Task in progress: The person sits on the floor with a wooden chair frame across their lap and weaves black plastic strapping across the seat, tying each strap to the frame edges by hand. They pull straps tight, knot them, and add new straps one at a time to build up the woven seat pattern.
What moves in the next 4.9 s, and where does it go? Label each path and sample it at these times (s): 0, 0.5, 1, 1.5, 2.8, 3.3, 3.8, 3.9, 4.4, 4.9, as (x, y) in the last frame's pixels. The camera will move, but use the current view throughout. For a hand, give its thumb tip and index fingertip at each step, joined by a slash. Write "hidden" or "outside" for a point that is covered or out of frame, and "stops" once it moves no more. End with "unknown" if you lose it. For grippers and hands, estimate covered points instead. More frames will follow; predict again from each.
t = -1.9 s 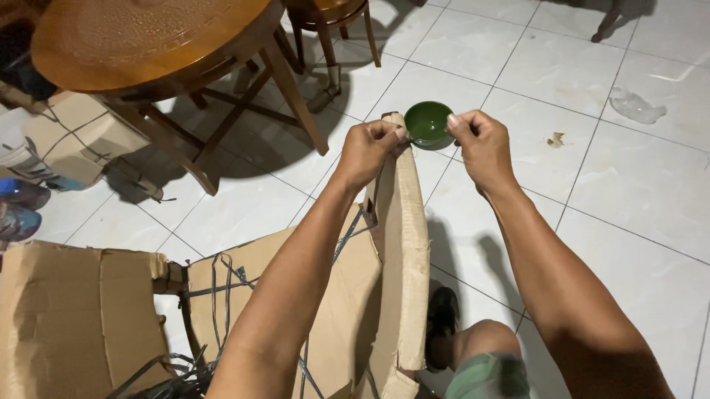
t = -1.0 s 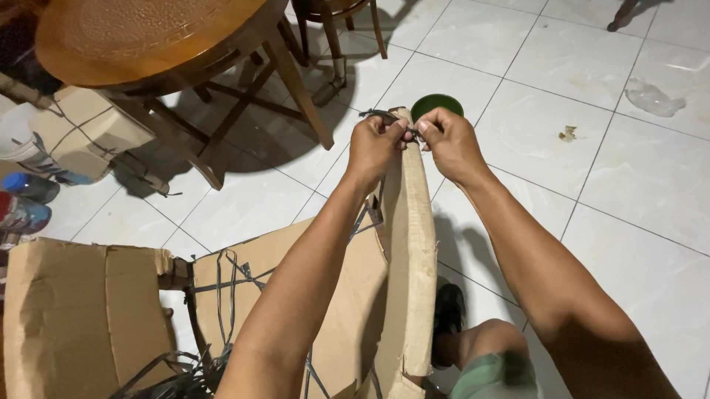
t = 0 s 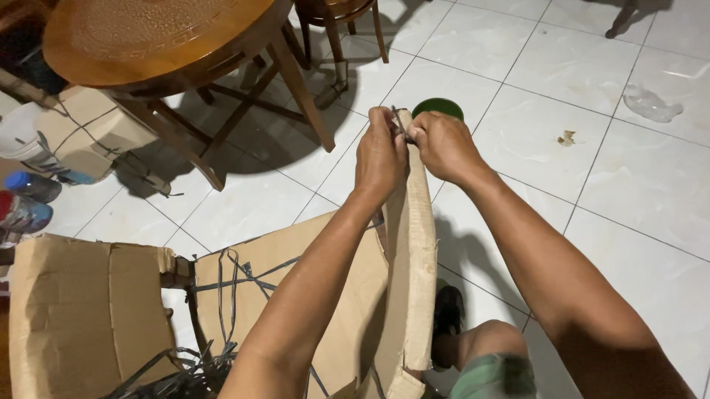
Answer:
black plastic strap: (404, 133) (408, 134) (411, 142) (389, 166) stops
black plastic strap: hidden hidden hidden hidden hidden hidden (135, 381) (135, 372) (158, 306) (227, 288)
left hand: (400, 139)/(391, 119) (405, 145)/(404, 140) (405, 155)/(392, 140) (452, 311)/(415, 264) (453, 361)/(446, 312) (449, 349)/(445, 361) (443, 334)/(445, 335) (438, 340)/(440, 339) (401, 361)/(407, 341) (266, 258)/(253, 247)
right hand: (414, 134)/(413, 137) (416, 131)/(413, 135) (438, 134)/(437, 131) (410, 181)/(405, 150) (442, 143)/(434, 118) (184, 340)/(185, 333) (157, 361)/(166, 358) (155, 348)/(166, 347) (201, 215)/(204, 219) (295, 165)/(292, 167)

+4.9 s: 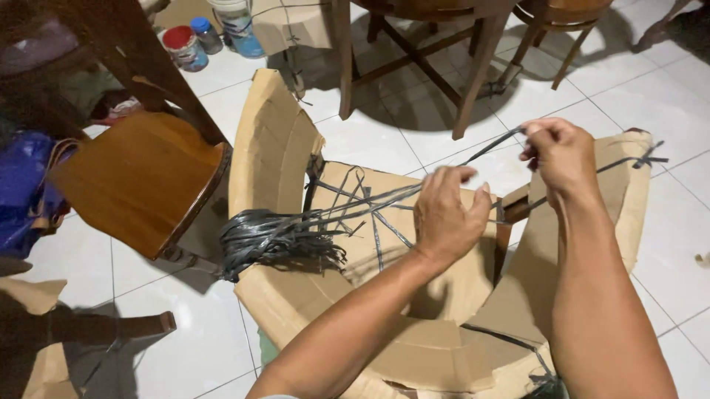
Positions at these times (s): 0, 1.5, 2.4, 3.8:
black plastic strap: (405, 194) (363, 209) (471, 211) (474, 221)
left hand: (481, 190)/(472, 174) (440, 167)/(441, 182) (430, 150)/(431, 171) (416, 139)/(415, 166)
right hand: (531, 130)/(524, 130) (444, 172)/(440, 178) (492, 138)/(483, 158) (436, 153)/(439, 162)

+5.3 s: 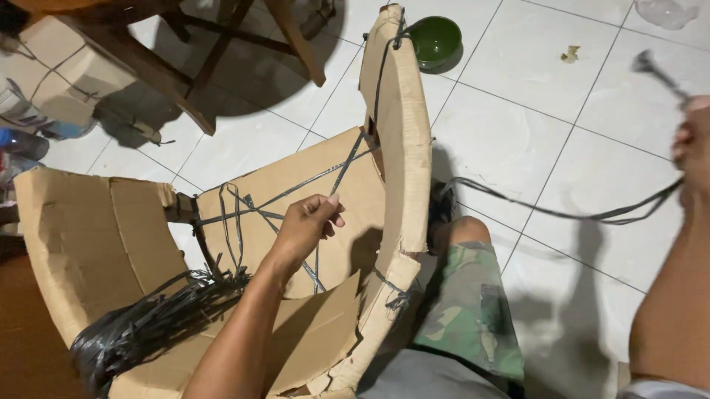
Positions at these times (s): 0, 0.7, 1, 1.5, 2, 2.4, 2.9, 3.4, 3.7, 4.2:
black plastic strap: (555, 213) (373, 187) (355, 180) (431, 151) (430, 149) (438, 189) (434, 204) (385, 182) (398, 198) (399, 188)
left hand: (334, 198)/(340, 212) (374, 187)/(381, 202) (364, 178)/(374, 178) (352, 122)/(364, 127) (355, 140)/(366, 145) (324, 160)/(334, 177) (334, 173)/(346, 190) (377, 192)/(390, 212) (401, 210)/(410, 222) (398, 188)/(403, 214)
right hand: (669, 119)/(660, 111) (419, 177)/(415, 178) (421, 179)/(421, 185) (450, 142)/(455, 158) (457, 146)/(455, 155) (474, 176)/(476, 194) (480, 187)/(480, 205) (397, 189)/(409, 199) (394, 183)/(401, 187) (401, 165)/(403, 176)

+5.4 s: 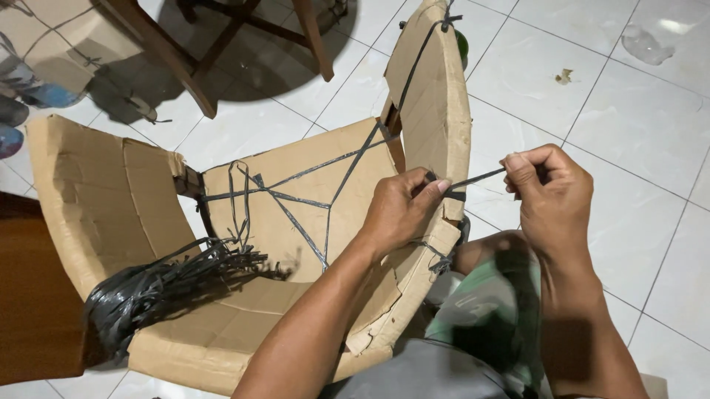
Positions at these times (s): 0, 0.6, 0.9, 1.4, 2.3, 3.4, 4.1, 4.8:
black plastic strap: (459, 188) (452, 187) (449, 190) (435, 196) (441, 190) (453, 194) (461, 184) (454, 181)
left hand: (445, 186)/(437, 203) (441, 186)/(439, 200) (432, 178)/(435, 192) (430, 181)/(433, 194) (443, 206)/(433, 205) (433, 193)/(432, 207) (461, 197)/(461, 198) (459, 192)/(458, 190)
right hand: (508, 159)/(511, 169) (450, 198)/(444, 168) (450, 192)/(455, 173) (442, 197)/(439, 190) (455, 186)/(454, 188) (492, 198)/(494, 210) (479, 175)/(480, 177) (463, 180)/(459, 182)

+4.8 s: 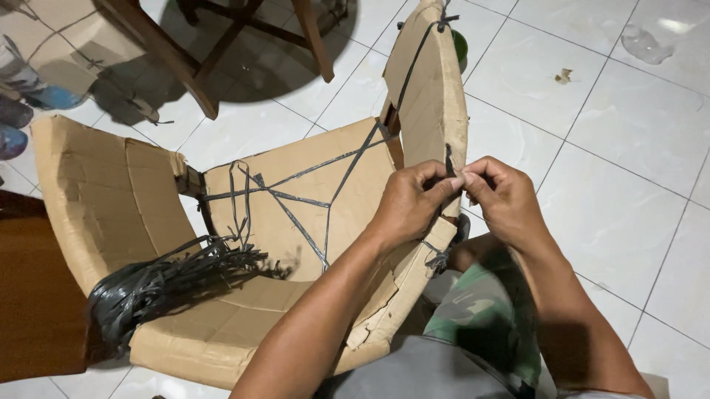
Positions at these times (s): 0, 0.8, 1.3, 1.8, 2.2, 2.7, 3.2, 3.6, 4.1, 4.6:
left hand: (458, 188)/(457, 185) (446, 196)/(438, 152) (443, 193)/(442, 170) (444, 190)/(446, 188) (444, 195)/(443, 189) (436, 203)/(428, 198) (443, 199)/(443, 182) (399, 200)/(404, 192) (152, 257)/(149, 275) (118, 230)/(133, 242)
right hand: (463, 176)/(459, 178) (456, 180)/(463, 173) (457, 181)/(457, 180) (461, 184)/(456, 193) (457, 183)/(455, 187) (470, 185)/(472, 196) (516, 185)/(509, 177) (443, 191)/(441, 184) (428, 197)/(425, 193) (428, 198)/(426, 193)

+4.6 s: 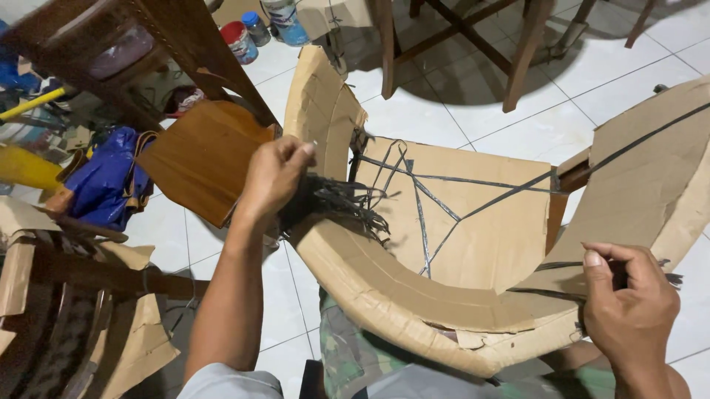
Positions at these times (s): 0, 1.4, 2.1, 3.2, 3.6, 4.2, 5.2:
black plastic strap: (311, 177) (410, 212) (631, 230) outside outside outside (658, 311)
left hand: (310, 147)/(311, 162) (557, 90)/(566, 95) (511, 116)/(518, 108) (591, 182)/(589, 181) (656, 274)/(642, 276) (605, 200)/(579, 236) (584, 175)/(581, 190)
right hand: (595, 259)/(594, 253) (556, 210)/(571, 154) outside outside outside outside outside

